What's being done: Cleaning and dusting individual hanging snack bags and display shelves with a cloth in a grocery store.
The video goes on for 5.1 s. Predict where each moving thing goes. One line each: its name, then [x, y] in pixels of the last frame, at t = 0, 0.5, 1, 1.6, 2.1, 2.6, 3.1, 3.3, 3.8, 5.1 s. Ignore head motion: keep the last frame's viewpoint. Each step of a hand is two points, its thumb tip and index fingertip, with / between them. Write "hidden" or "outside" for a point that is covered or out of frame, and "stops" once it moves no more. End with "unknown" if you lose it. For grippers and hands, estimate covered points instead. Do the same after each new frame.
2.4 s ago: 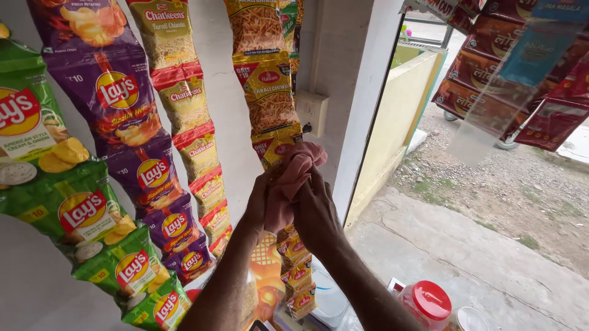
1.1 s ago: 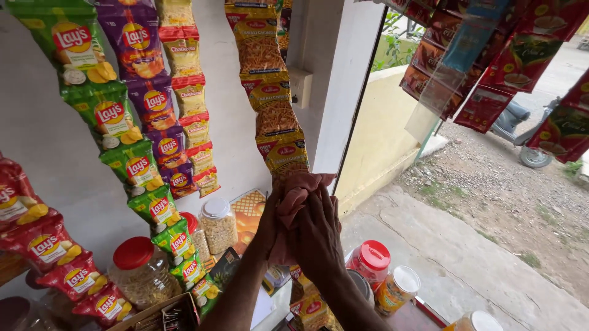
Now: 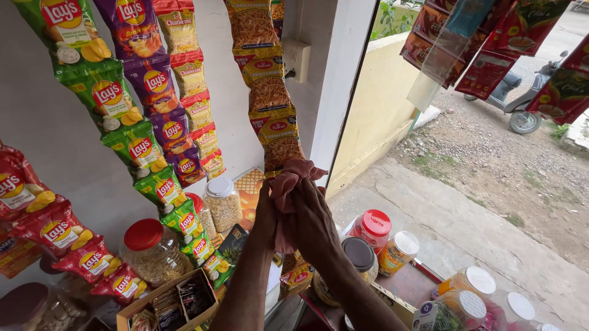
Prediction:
pink cloth: [288, 187] [288, 193] [287, 196] [289, 198] [296, 202] [294, 196] [297, 192] [292, 200] [282, 169] [288, 174]
strip of yellow Haldiram's snack packets: [280, 143] [284, 150] [286, 151] [283, 152] [284, 153] [286, 151] [286, 145] [279, 142] [284, 126] [260, 121]
left hand: [275, 177]/[308, 169] [271, 179]/[312, 180] [268, 180]/[310, 175] [260, 177]/[310, 179] [267, 182]/[311, 184] [288, 190]/[314, 184] [291, 191]/[319, 186] [277, 183]/[306, 183] [272, 161]/[299, 152] [270, 185]/[286, 179]
right hand: [285, 212]/[290, 184] [284, 217]/[289, 186] [281, 220]/[285, 192] [274, 232]/[286, 202] [286, 230]/[293, 204] [285, 228]/[293, 201] [285, 230]/[292, 197] [280, 234]/[287, 204] [275, 209]/[281, 175] [277, 201]/[291, 167]

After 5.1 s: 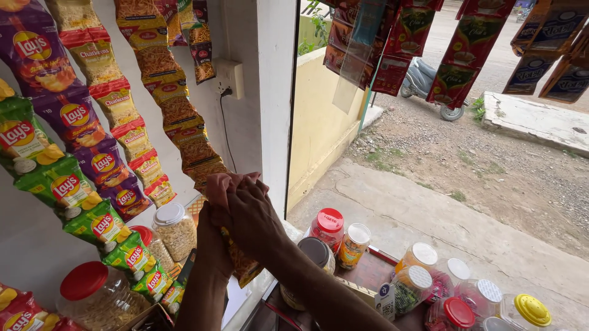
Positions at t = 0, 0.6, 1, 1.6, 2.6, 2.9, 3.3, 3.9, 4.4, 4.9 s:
pink cloth: [224, 188] [214, 195] [215, 216] [208, 230] [205, 226] [206, 210] [206, 230] [198, 233] [202, 180] [193, 176]
strip of yellow Haldiram's snack packets: [191, 143] [186, 134] [188, 144] [184, 147] [187, 153] [181, 150] [176, 150] [183, 154] [189, 144] [193, 141]
left hand: [212, 203]/[229, 194] [192, 189]/[241, 195] [206, 203]/[240, 200] [210, 210]/[235, 203] [206, 217]/[224, 206] [204, 213]/[222, 201] [202, 222]/[213, 226] [198, 215]/[211, 217] [199, 217]/[215, 203] [195, 205]/[210, 191]
right hand: [216, 217]/[226, 182] [207, 223]/[219, 192] [211, 237]/[219, 208] [206, 269]/[218, 224] [198, 264]/[215, 220] [198, 244]/[214, 202] [206, 265]/[210, 225] [199, 266]/[202, 225] [203, 196]/[214, 159] [195, 197]/[201, 157]

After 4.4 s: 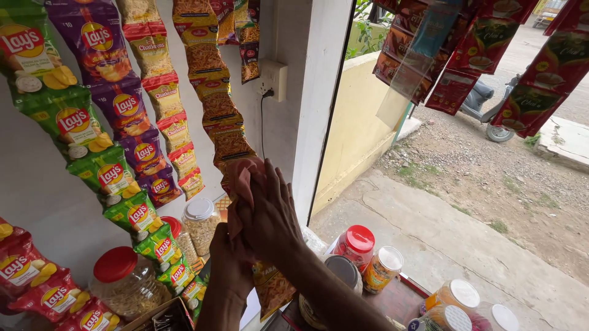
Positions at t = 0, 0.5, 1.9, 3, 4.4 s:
pink cloth: [241, 188] [233, 183] [222, 206] [224, 184] [218, 172]
strip of yellow Haldiram's snack packets: [230, 147] [236, 145] [222, 143] [226, 127] [210, 121]
left hand: [230, 223]/[248, 210] [230, 212]/[245, 197] [225, 172]/[247, 157] [235, 198]/[244, 187] [211, 162]/[237, 143]
right hand: [241, 205]/[255, 167] [232, 205]/[243, 164] [232, 201]/[245, 167] [236, 175]/[248, 144] [225, 181]/[229, 150]

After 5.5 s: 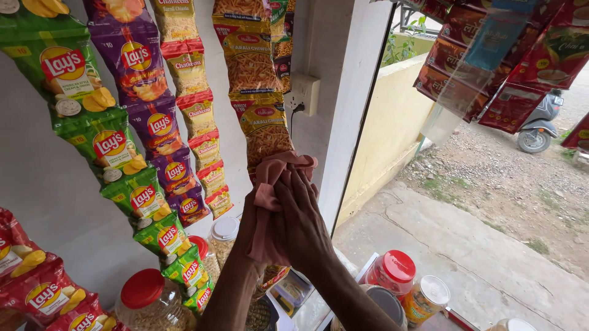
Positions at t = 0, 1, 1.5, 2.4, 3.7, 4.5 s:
pink cloth: [270, 198] [260, 197] [240, 188] [249, 175] [227, 148] [203, 84]
strip of yellow Haldiram's snack packets: [269, 143] [261, 139] [240, 127] [249, 123] [240, 95] [201, 21]
left hand: [290, 202]/[312, 178] [258, 180]/[287, 164] [245, 166]/[270, 156] [250, 159]/[277, 162] [213, 117]/[259, 129] [190, 64]/[235, 59]
right hand: [276, 210]/[281, 174] [269, 211]/[274, 178] [245, 197]/[257, 162] [245, 189]/[260, 157] [229, 165]/[238, 132] [213, 102]/[216, 63]

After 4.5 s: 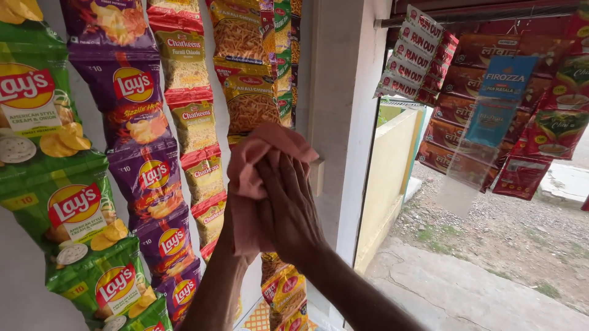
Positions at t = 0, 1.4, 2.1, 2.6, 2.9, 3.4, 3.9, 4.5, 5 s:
pink cloth: [252, 179] [260, 123] [237, 109] [238, 42] [230, 51] outside [242, 23] outside outside
strip of yellow Haldiram's snack packets: [250, 115] [242, 87] [231, 51] outside outside [237, 83] [236, 96] [245, 82] [249, 85]
left hand: [240, 160]/[285, 148] [228, 112]/[275, 116] [215, 84]/[262, 95] [217, 63]/[247, 60] [216, 42]/[253, 41] [220, 45]/[252, 47] [207, 27]/[255, 32] [216, 34]/[250, 38] [233, 50]/[249, 51]
right hand: [263, 198]/[267, 155] [251, 143]/[258, 109] [249, 124]/[244, 86] [249, 42]/[249, 31] [234, 86]/[237, 54] [230, 17]/outside [230, 61]/[229, 34] [221, 11]/outside outside

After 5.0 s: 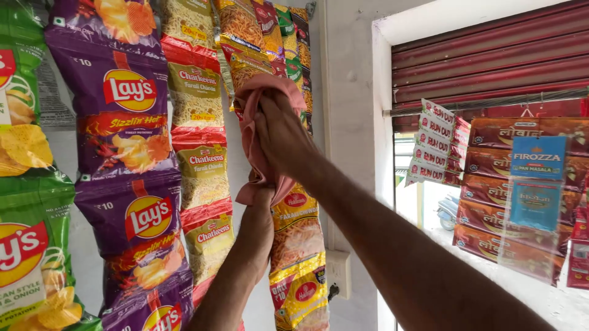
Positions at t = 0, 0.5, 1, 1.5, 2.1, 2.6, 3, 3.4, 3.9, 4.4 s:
pink cloth: [255, 124] [251, 129] [257, 115] [257, 112] [245, 95] [292, 235] [299, 259] outside outside outside
strip of yellow Haldiram's snack packets: [294, 225] [286, 224] [283, 211] [278, 218] [289, 204] [265, 202] [270, 213] [258, 233] [261, 277] [261, 277]
left hand: [270, 183]/[283, 175] [230, 150]/[265, 139] [226, 119]/[261, 113] [231, 122]/[262, 117] [243, 132]/[266, 127] [248, 198]/[281, 208] [279, 240]/[278, 234] [278, 260]/[247, 251] [341, 286]/[326, 273] outside
right hand: [257, 115]/[254, 95] [251, 124]/[259, 95] [266, 115]/[264, 92] [249, 134]/[252, 100] [251, 107]/[252, 81] [273, 277]/[273, 240] [286, 289]/[288, 263] [291, 313]/[289, 312] [350, 307]/[339, 300] outside

